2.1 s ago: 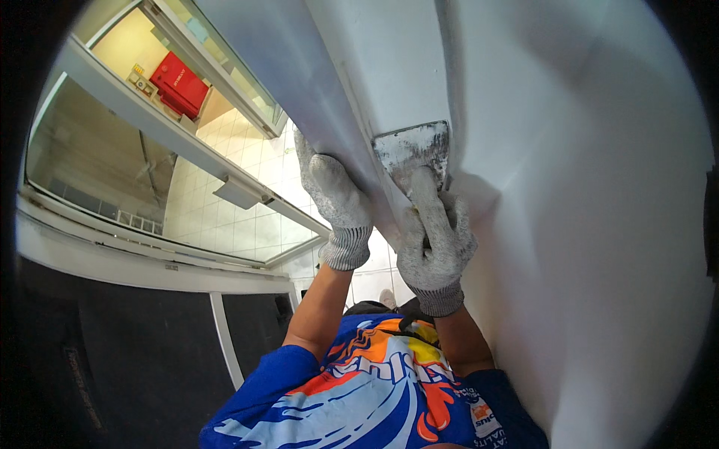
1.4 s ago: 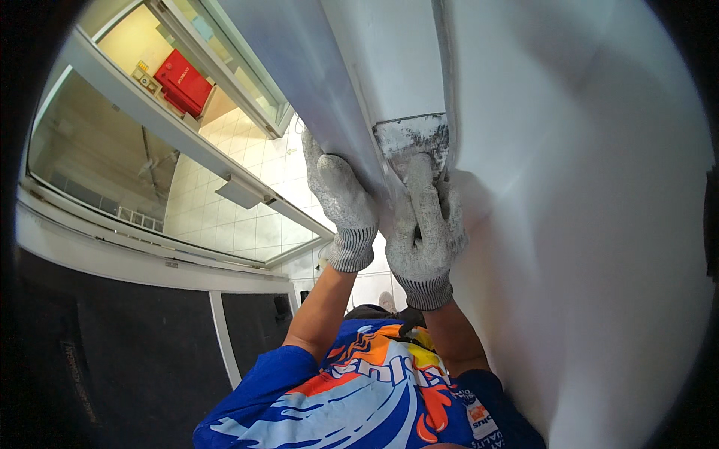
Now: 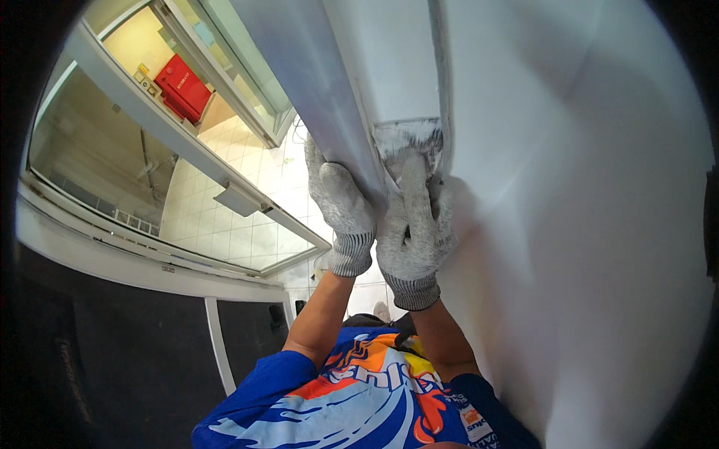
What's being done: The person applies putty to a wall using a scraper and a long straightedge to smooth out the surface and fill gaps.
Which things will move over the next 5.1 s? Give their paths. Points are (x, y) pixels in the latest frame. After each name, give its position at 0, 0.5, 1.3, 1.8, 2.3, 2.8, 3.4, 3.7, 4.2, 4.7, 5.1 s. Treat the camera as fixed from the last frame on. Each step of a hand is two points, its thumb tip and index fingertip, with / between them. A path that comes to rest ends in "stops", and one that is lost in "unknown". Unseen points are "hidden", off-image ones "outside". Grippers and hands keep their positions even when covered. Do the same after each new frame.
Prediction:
metal putty scraper: (409, 148) (415, 157) (413, 148) (415, 142) (412, 125) (410, 111) (413, 120) (419, 133) (417, 142) (418, 150) (412, 152)
left hand: (324, 166)/(320, 133) (329, 163)/(318, 125) (322, 170)/(304, 145) (334, 170)/(316, 129) (327, 164)/(321, 125) (308, 169)/(318, 143) (332, 161)/(320, 124) (322, 155)/(312, 119) (337, 159)/(322, 125) (313, 169)/(322, 137) (314, 178)/(305, 161)
right hand: (399, 203)/(413, 165) (410, 208)/(422, 172) (405, 212)/(414, 172) (406, 210)/(415, 174) (405, 188)/(415, 145) (399, 190)/(414, 144) (406, 186)/(419, 150) (404, 191)/(421, 157) (409, 196)/(420, 161) (413, 197)/(426, 164) (405, 205)/(418, 173)

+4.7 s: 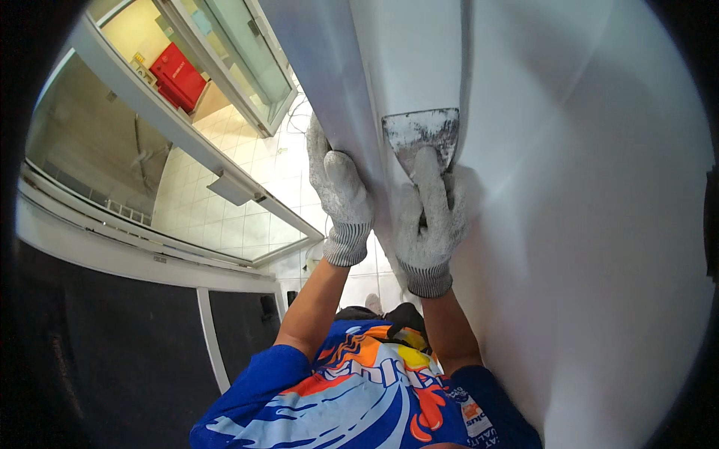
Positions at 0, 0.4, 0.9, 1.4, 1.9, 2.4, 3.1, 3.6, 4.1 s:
metal putty scraper: (422, 141) (417, 143) (421, 127) (420, 135) (419, 153) (416, 110) (407, 231) (388, 252) (387, 208)
left hand: (314, 157)/(323, 125) (312, 168)/(304, 151) (307, 166)/(308, 141) (334, 161)/(317, 118) (331, 156)/(319, 119) (319, 154)/(316, 120) (349, 87)/(236, 49) (356, 200)/(297, 148) (360, 278)/(323, 202)
right hand: (415, 190)/(431, 156) (407, 197)/(422, 165) (403, 187)/(415, 160) (411, 191)/(424, 158) (407, 198)/(423, 165) (397, 170)/(414, 131) (393, 261)/(406, 234) (388, 280)/(399, 237) (395, 242)/(405, 187)

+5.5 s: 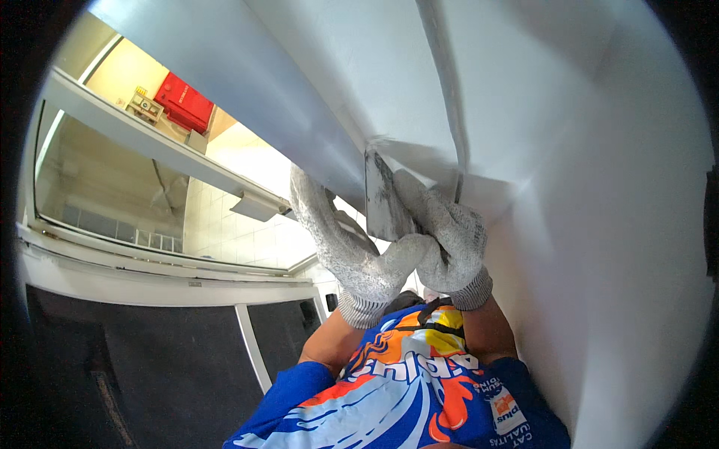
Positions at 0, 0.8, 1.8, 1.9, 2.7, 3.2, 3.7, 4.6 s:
metal putty scraper: (386, 204) (382, 192) (386, 193) (385, 189) (384, 186) (379, 173) (367, 177) (370, 154)
left hand: (425, 245)/(296, 165) (414, 238)/(309, 163) (413, 226)/(310, 156) (414, 225)/(316, 155) (416, 223)/(313, 156) (405, 220)/(311, 156) (396, 219)/(306, 162) (395, 211)/(312, 151)
right hand: (401, 238)/(403, 180) (402, 231)/(401, 174) (402, 216)/(400, 164) (400, 218)/(398, 168) (410, 212)/(401, 165) (404, 203)/(398, 151) (395, 207)/(393, 159) (393, 195)/(392, 141)

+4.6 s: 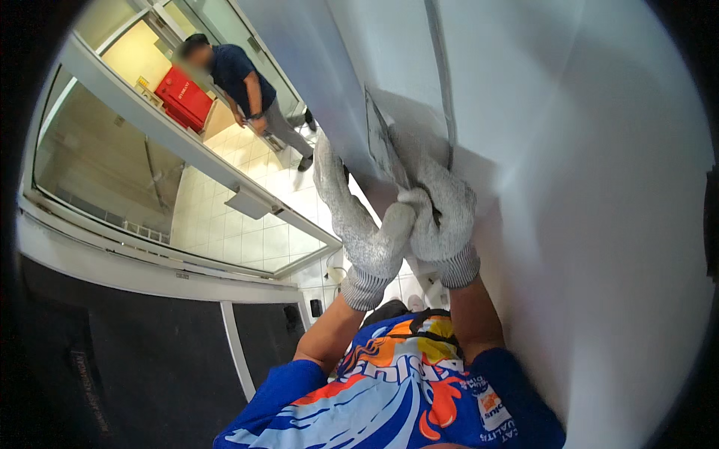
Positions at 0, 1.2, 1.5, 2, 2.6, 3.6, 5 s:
metal putty scraper: (384, 148) (371, 148) (380, 169) (371, 150) (388, 180) (415, 209) (356, 169)
left hand: (400, 206)/(326, 142) (393, 205)/(324, 147) (388, 206)/(322, 148) (386, 206)/(322, 148) (386, 204)/(322, 152) (385, 95)/(259, 55) (407, 245)/(372, 203)
right hand: (402, 189)/(406, 137) (397, 191)/(403, 140) (392, 194)/(398, 144) (395, 195)/(406, 142) (395, 208)/(405, 154) (422, 242)/(429, 195) (387, 223)/(395, 161)

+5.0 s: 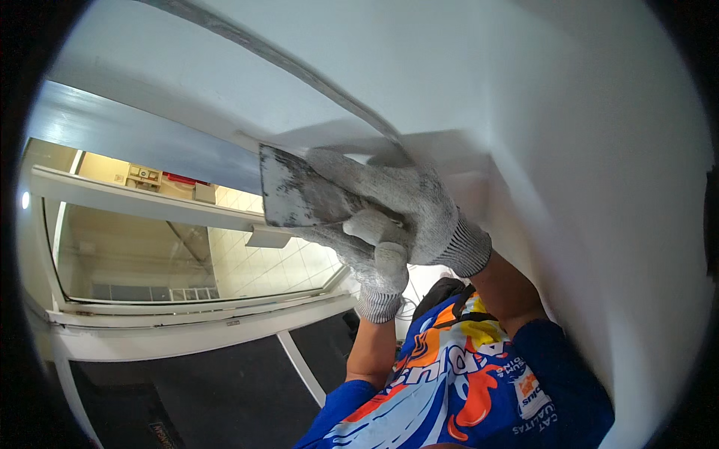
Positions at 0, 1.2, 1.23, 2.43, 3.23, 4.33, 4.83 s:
metal putty scraper: (303, 193) (304, 184) (305, 185) (312, 173) (330, 181) (395, 197) (398, 200)
left hand: (393, 243)/(345, 213) (389, 237)/(337, 215) (386, 236)/(338, 216) (379, 228)/(337, 205) (371, 232)/(311, 203) (277, 131)/(182, 151) (299, 169)/(228, 169)
right hand: (359, 231)/(338, 168) (347, 229)/(335, 159) (348, 228)/(335, 160) (353, 209)/(342, 163) (356, 222)/(344, 168) (395, 212)/(381, 172) (398, 216)/(389, 184)

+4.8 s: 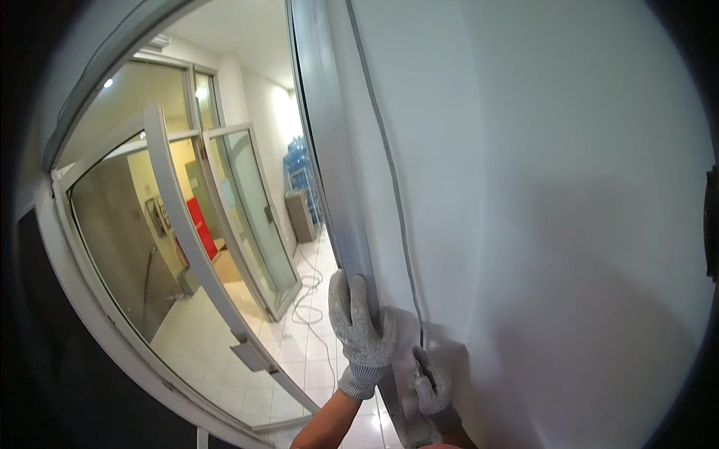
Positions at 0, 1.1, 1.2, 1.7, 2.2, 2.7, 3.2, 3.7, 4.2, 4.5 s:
metal putty scraper: (420, 367) (417, 361) (424, 360) (434, 357) (426, 358) (418, 365) (412, 364) (411, 352) (423, 338) (434, 200)
left hand: (382, 311)/(355, 279) outside outside outside outside outside outside outside outside outside
right hand: (417, 377)/(416, 355) (417, 378)/(416, 351) (427, 376)/(426, 349) (433, 371)/(434, 346) (431, 375)/(431, 350) (422, 378)/(419, 354) (415, 378)/(414, 353) (413, 374)/(414, 350) (409, 355)/(419, 329) (403, 230)/(421, 211)

